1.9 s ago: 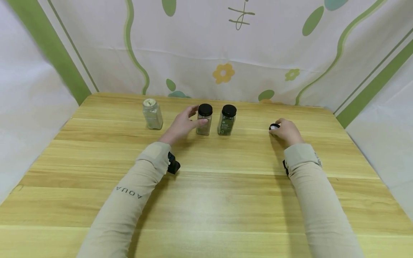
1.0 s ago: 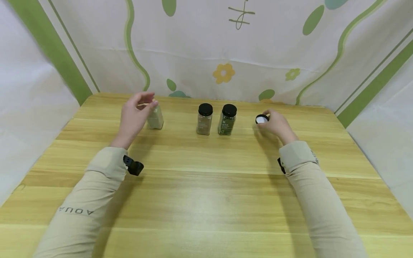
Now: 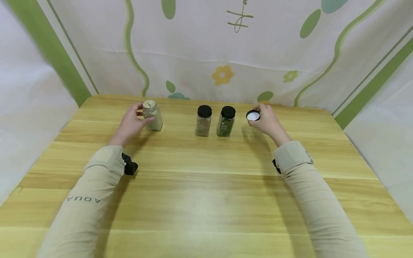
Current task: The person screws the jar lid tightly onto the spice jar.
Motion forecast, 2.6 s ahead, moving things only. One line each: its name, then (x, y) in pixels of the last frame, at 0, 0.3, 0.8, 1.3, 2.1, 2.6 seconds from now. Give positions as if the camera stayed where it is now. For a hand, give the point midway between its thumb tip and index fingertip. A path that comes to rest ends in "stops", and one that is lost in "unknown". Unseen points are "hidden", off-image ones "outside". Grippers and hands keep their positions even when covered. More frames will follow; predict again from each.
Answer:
glass jar of pale powder: (153, 116) (153, 116) (154, 118) (161, 121) (175, 125) hidden
black jar lid: (253, 115) (251, 114) (250, 114) (250, 110) (249, 103) hidden
left hand: (148, 110) (149, 111) (150, 114) (158, 115) (174, 119) unknown
right hand: (253, 115) (250, 113) (248, 111) (250, 109) (248, 102) unknown

